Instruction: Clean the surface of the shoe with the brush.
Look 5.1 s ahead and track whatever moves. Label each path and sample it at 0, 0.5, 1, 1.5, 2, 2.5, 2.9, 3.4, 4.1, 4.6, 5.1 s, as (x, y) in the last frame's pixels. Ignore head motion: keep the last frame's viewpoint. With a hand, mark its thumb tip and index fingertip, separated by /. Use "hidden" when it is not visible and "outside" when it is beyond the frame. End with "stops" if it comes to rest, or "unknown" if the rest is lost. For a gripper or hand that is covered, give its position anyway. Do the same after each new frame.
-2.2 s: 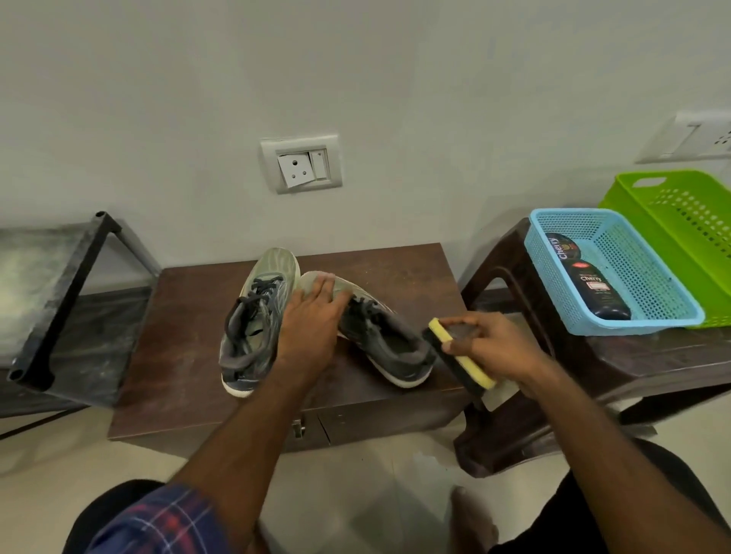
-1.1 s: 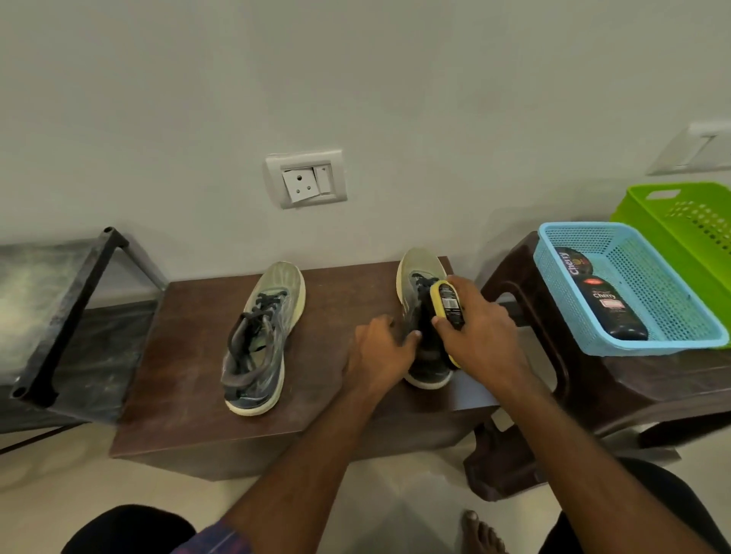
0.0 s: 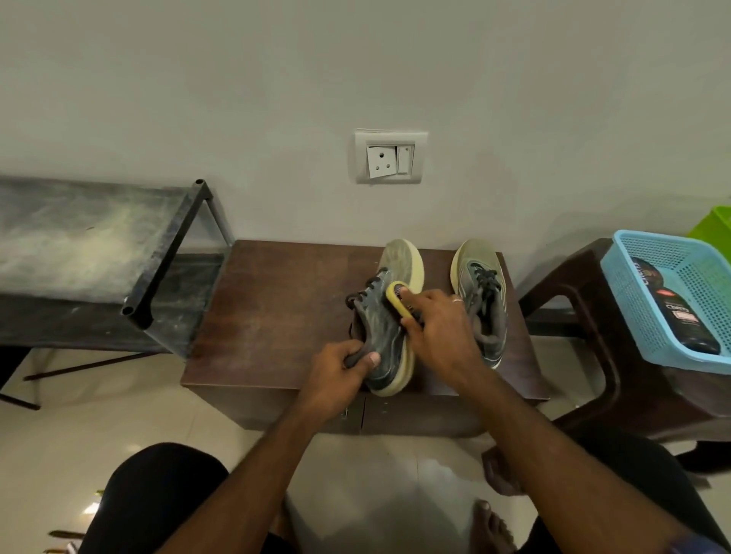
grey sneaker with cream sole: (386, 313) (384, 306) (395, 316) (398, 316) (398, 310) (399, 306) (398, 306) (400, 303) (390, 322) (392, 310) (389, 326)
yellow and black shoe brush: (405, 308) (384, 319) (415, 308) (419, 302) (400, 317) (397, 337) (404, 333) (397, 330) (418, 300) (392, 330) (404, 324)
left hand: (378, 355)/(362, 374) (369, 349)/(363, 358) (382, 352)/(377, 357) (380, 349)/(377, 352) (375, 349)/(372, 353) (374, 350)/(371, 355) (375, 349)/(375, 353) (373, 352)/(376, 355) (365, 353)/(368, 354) (376, 324)/(363, 328) (383, 342)/(380, 339)
right hand: (403, 316)/(403, 287) (388, 334)/(385, 304) (410, 319)/(413, 291) (413, 318)/(417, 288) (397, 332)/(402, 299) (391, 349)/(393, 314) (398, 337)/(402, 303) (390, 341)/(393, 307) (411, 318)/(419, 287) (385, 344)/(388, 310) (397, 340)/(403, 308)

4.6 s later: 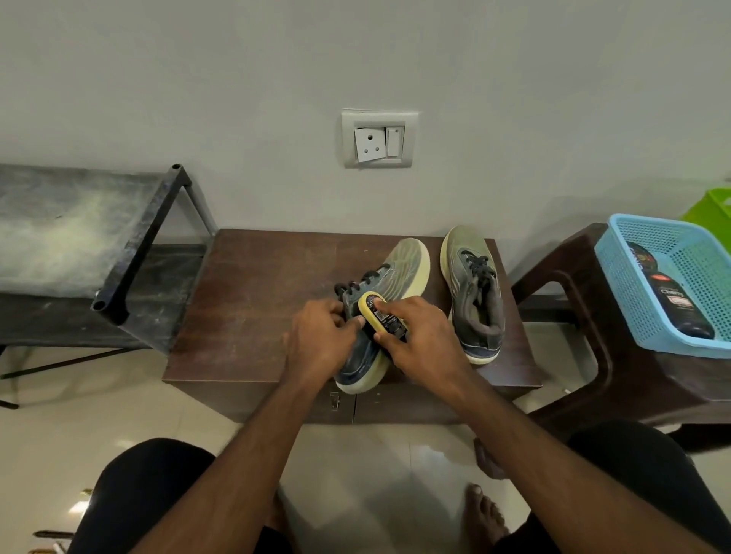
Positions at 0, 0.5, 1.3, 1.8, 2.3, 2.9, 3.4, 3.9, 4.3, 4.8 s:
grey sneaker with cream sole: (383, 299) (379, 316) (369, 317) (361, 337) (358, 327) (355, 331) stops
yellow and black shoe brush: (383, 320) (395, 314) (389, 320) (400, 328) (393, 324) (420, 308) (403, 309) (395, 326) (385, 338) (400, 330)
left hand: (366, 314)/(353, 319) (374, 333)/(370, 330) (356, 330)/(353, 327) (339, 348)/(335, 347) (363, 373)/(357, 311) (362, 366)/(339, 321) (356, 364)/(347, 324) (356, 351)/(342, 326) (356, 348)/(344, 329) (353, 355)/(349, 331)
right hand: (376, 335)/(379, 300) (389, 330)/(394, 297) (379, 323)/(394, 295) (388, 336)/(402, 307) (386, 341)/(393, 312) (407, 316)/(426, 295) (404, 323)/(404, 292) (382, 334)/(400, 305) (373, 335)/(412, 313) (386, 328)/(419, 304)

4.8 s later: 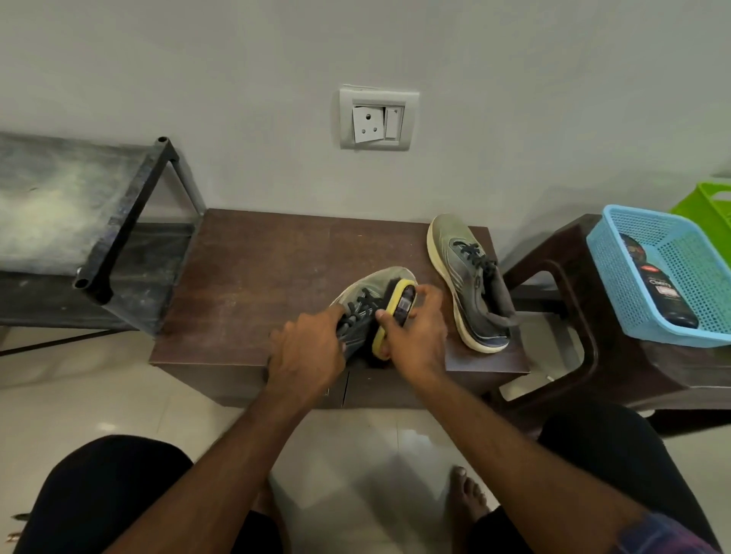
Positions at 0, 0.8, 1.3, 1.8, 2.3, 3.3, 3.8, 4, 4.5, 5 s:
grey sneaker with cream sole: (351, 320) (353, 327) (352, 325) (354, 328) (366, 314) (349, 275) (340, 265) (333, 268) (343, 274) (345, 268)
yellow and black shoe brush: (394, 315) (412, 263) (390, 277) (407, 274) (411, 276) (392, 288) (358, 310) (386, 289) (393, 286) (392, 282)
left hand: (346, 339)/(342, 316) (340, 344)/(346, 323) (344, 341)/(350, 317) (355, 363)/(323, 316) (347, 346)/(345, 333) (338, 312)/(341, 317) (333, 312)/(320, 286) (334, 314)/(320, 294) (335, 319)/(324, 300) (336, 313)/(324, 298)
right hand: (380, 314)/(414, 290) (409, 277)/(407, 249) (392, 291)/(393, 261) (405, 284)/(409, 258) (401, 283)/(421, 250) (378, 289)/(409, 252) (348, 315)/(369, 276) (375, 292)/(395, 263) (379, 284)/(401, 260) (380, 283)/(405, 260)

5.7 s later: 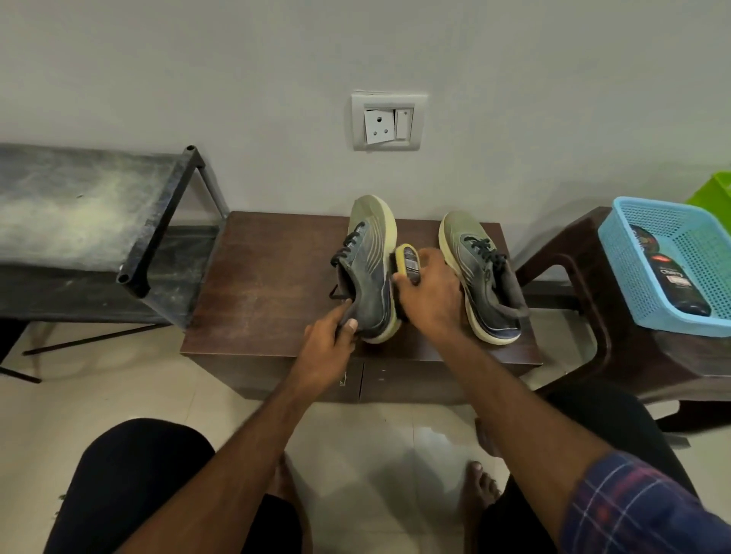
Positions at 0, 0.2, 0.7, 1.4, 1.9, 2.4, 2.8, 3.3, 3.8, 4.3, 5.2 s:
grey sneaker with cream sole: (368, 268) (363, 268) (363, 267) (361, 328) (340, 273) (347, 283) (358, 280) (353, 288) (355, 285) (355, 284) (357, 290)
yellow and black shoe brush: (408, 272) (391, 292) (393, 295) (414, 295) (383, 245) (371, 281) (342, 274) (375, 262) (389, 252) (356, 272) (377, 276)
left hand: (351, 320)/(357, 304) (344, 320)/(355, 306) (352, 322)/(359, 307) (292, 287)/(271, 319) (301, 299)/(253, 262) (312, 328)/(292, 279) (308, 328)/(281, 285) (313, 312)/(284, 283) (313, 302)/(286, 277) (310, 304)/(286, 277) (306, 301)/(290, 277)
right hand: (395, 274)/(419, 256) (381, 290)/(401, 268) (381, 290)/(401, 274) (404, 295)/(421, 282) (381, 255)/(394, 217) (370, 295)/(376, 263) (343, 291)/(345, 262) (374, 277)/(383, 251) (388, 267)/(396, 242) (363, 289)/(357, 261) (393, 294)/(370, 272)

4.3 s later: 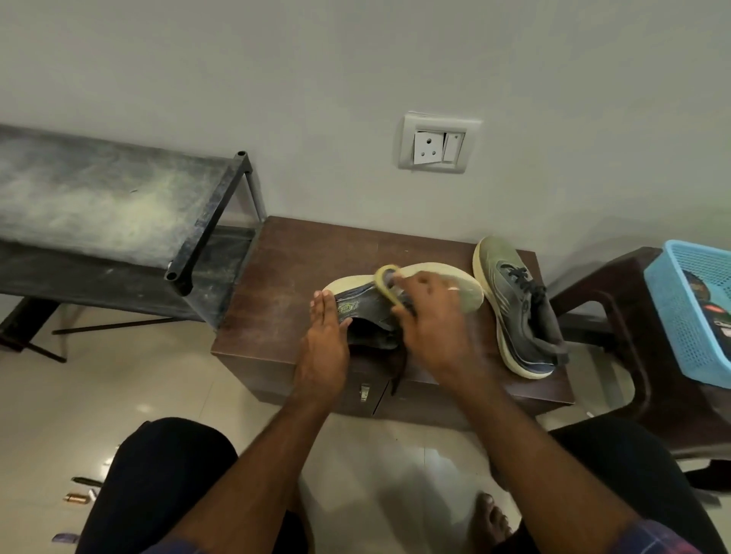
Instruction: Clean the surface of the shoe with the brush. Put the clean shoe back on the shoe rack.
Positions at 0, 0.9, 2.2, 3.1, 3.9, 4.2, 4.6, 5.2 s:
grey sneaker with cream sole: (393, 303) (395, 309) (364, 328) (358, 331) (452, 296) (467, 309) (497, 291) (497, 291)
yellow and black shoe brush: (394, 290) (414, 296) (435, 298) (426, 303) (503, 285) (605, 250) outside outside
left hand: (344, 317)/(323, 287) (342, 313)/(327, 288) (396, 352)/(384, 316) (395, 347)/(379, 314) (473, 299)/(449, 275) (526, 264)/(507, 259) (710, 311)/(684, 307) (684, 307)/(662, 305)
right hand: (400, 308)/(397, 279) (429, 315)/(408, 291) (435, 311)/(435, 287) (423, 319)/(431, 295) (495, 295)/(515, 273) (597, 255)/(623, 239) outside outside

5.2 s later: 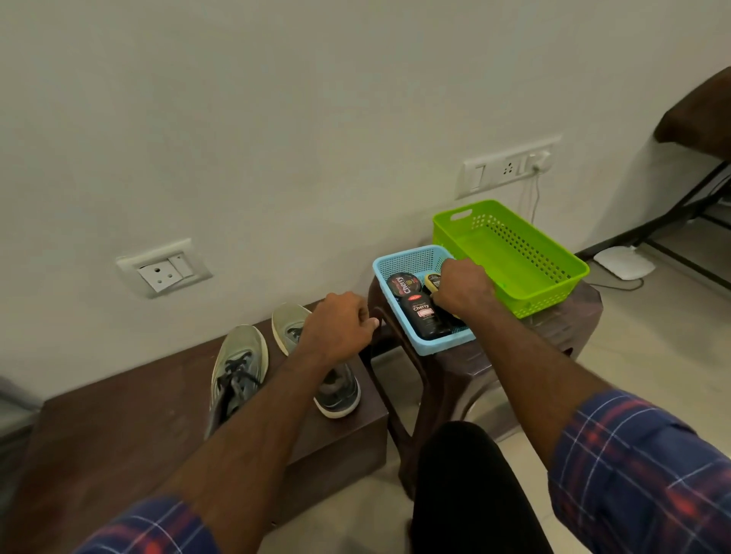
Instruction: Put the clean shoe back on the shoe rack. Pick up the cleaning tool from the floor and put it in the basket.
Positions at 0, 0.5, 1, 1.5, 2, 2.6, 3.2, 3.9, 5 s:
grey sneaker with cream sole: (235, 383) (226, 400) (221, 402) outside outside outside hidden hidden outside
grey sneaker with cream sole: (313, 359) (308, 357) (292, 363) (67, 408) outside outside outside stops
green plastic basket: (508, 255) (508, 255) (508, 255) (508, 255) (508, 255) (508, 255) (508, 255) (500, 254) (317, 260)
left hand: (377, 317)/(365, 322) (259, 415)/(240, 412) (233, 452)/(229, 438) outside outside outside (289, 312)/(281, 289) (458, 327)/(451, 272) (254, 382)/(246, 338)
right hand: (440, 293)/(449, 276) (309, 401)/(308, 382) (306, 395)/(301, 378) (108, 437)/(109, 431) outside outside (323, 313)/(321, 294) (540, 307)/(519, 300) (344, 339)/(320, 335)

